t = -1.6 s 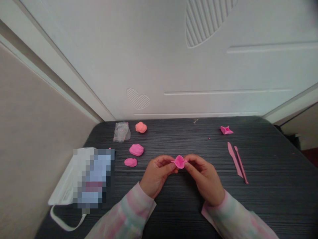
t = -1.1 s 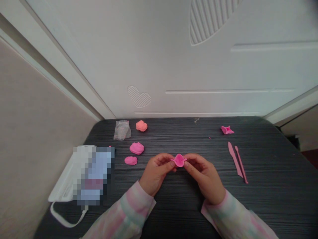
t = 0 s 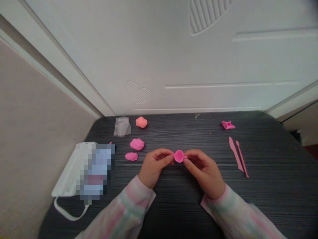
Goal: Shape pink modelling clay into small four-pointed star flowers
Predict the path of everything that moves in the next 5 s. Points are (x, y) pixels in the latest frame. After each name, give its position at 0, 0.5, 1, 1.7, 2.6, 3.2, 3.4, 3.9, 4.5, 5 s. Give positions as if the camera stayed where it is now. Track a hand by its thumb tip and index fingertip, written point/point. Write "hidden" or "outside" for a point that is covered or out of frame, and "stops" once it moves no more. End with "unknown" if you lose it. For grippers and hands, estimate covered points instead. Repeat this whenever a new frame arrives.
pink clay flower: (179, 156) (179, 156) (179, 157) (176, 164) (177, 161) (176, 159) (176, 160) (176, 159) (177, 158) (179, 158)
left hand: (175, 157)/(174, 156) (175, 158)/(174, 154) (176, 159)/(174, 155) (173, 161)/(177, 161) (175, 166)/(175, 157) (174, 163)/(174, 159) (174, 163)/(175, 158) (173, 161)/(175, 158) (174, 161)/(176, 159) (176, 162)/(177, 158)

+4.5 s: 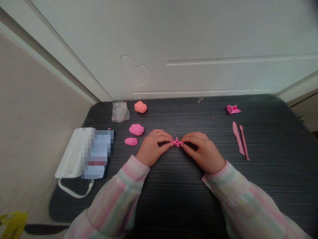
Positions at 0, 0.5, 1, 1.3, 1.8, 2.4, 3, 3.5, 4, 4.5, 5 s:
pink clay flower: (177, 143) (180, 142) (181, 142) (179, 141) (180, 142) (180, 142) (179, 142) (179, 143) (175, 142) (172, 147) (174, 144)
left hand: (175, 145)/(177, 143) (176, 146)/(178, 142) (177, 146)/(177, 143) (176, 144)/(176, 141) (174, 144)/(177, 142) (175, 144)/(177, 143) (174, 144)/(177, 142) (175, 145)/(177, 144) (171, 140)/(172, 135) (162, 144)/(167, 144) (169, 146)/(171, 144)

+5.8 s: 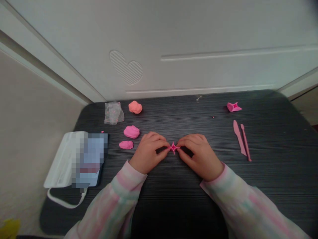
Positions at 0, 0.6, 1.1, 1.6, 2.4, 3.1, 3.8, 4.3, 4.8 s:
left hand: (169, 149)/(170, 149) (169, 149)/(170, 149) (169, 149)/(170, 148) (172, 149)/(173, 142) (174, 151)/(174, 142) (169, 146)/(170, 144) (176, 152)/(175, 141) (174, 147)/(172, 137) (174, 147)/(172, 137)
right hand: (178, 150)/(176, 149) (178, 151)/(175, 149) (178, 150)/(177, 148) (179, 150)/(179, 150) (178, 152)/(180, 154) (180, 150)/(178, 149) (179, 152)/(175, 149) (176, 153)/(175, 149) (179, 152)/(177, 152)

